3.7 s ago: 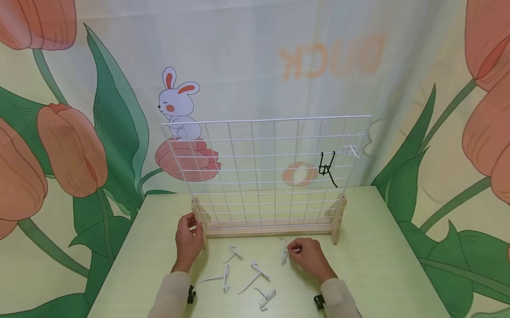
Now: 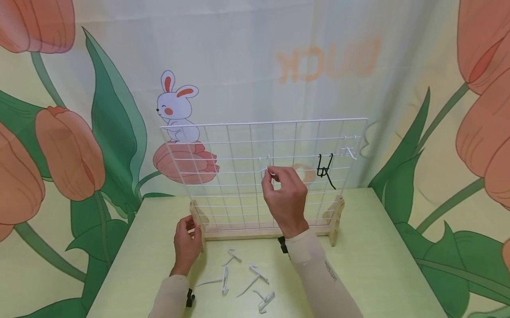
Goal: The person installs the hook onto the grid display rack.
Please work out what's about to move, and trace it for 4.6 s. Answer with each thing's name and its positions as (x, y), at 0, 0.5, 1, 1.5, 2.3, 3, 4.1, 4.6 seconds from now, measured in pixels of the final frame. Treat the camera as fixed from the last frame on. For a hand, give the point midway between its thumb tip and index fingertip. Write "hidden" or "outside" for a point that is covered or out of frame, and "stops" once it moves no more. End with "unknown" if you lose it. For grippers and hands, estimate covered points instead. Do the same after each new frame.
right hand: (266, 169) (265, 166) (265, 168) (266, 171) (271, 186) (270, 205) (270, 241) (268, 264)

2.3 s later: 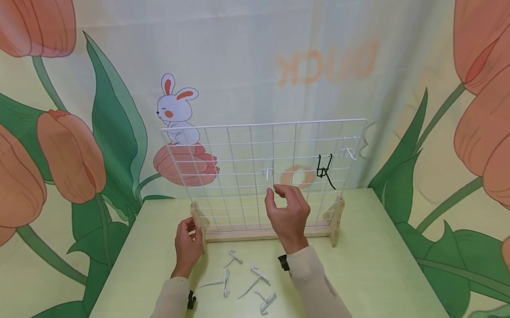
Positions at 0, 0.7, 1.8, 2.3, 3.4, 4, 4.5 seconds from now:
right hand: (271, 187) (271, 206) (270, 242) (269, 264) (270, 284) (271, 288) (271, 290)

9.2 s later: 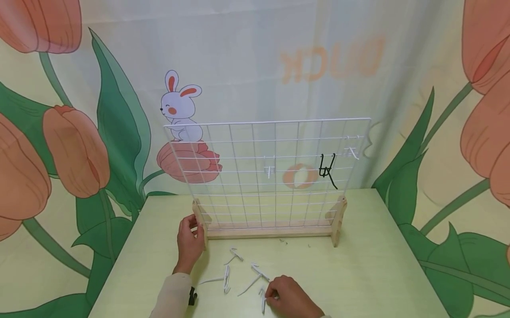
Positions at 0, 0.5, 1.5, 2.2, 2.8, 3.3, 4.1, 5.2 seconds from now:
white metal display hook: (264, 300) (264, 300) (266, 267) (255, 229) (256, 205) (255, 184) (250, 160) (245, 147)
right hand: (266, 288) (266, 286) (267, 255) (259, 221) (258, 200) (256, 183) (253, 161) (244, 151)

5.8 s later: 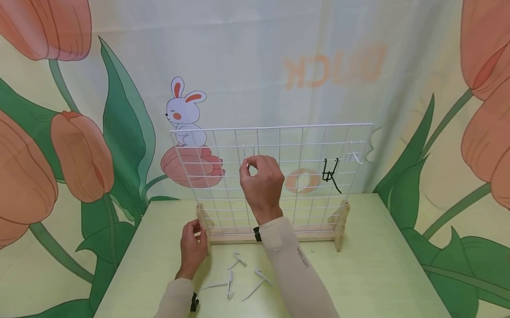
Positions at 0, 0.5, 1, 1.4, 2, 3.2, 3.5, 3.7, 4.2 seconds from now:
right hand: (247, 160) (248, 161) (259, 175) (270, 195) (272, 220) (272, 270) stops

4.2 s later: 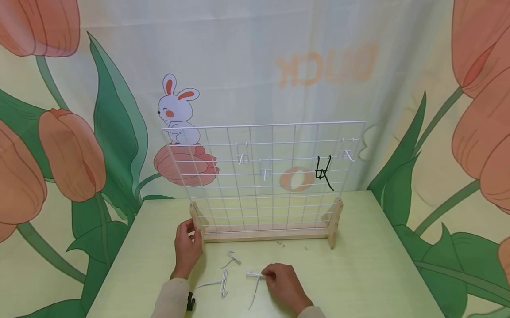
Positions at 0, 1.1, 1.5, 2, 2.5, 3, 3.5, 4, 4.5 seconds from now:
long white metal display hook: (257, 280) (259, 279) (259, 279) (258, 278) (258, 279) (258, 279) (258, 279) (260, 277) (264, 260)
right hand: (263, 266) (262, 258) (263, 260) (261, 270) (260, 272) (261, 273) (263, 274) (264, 270) (268, 257)

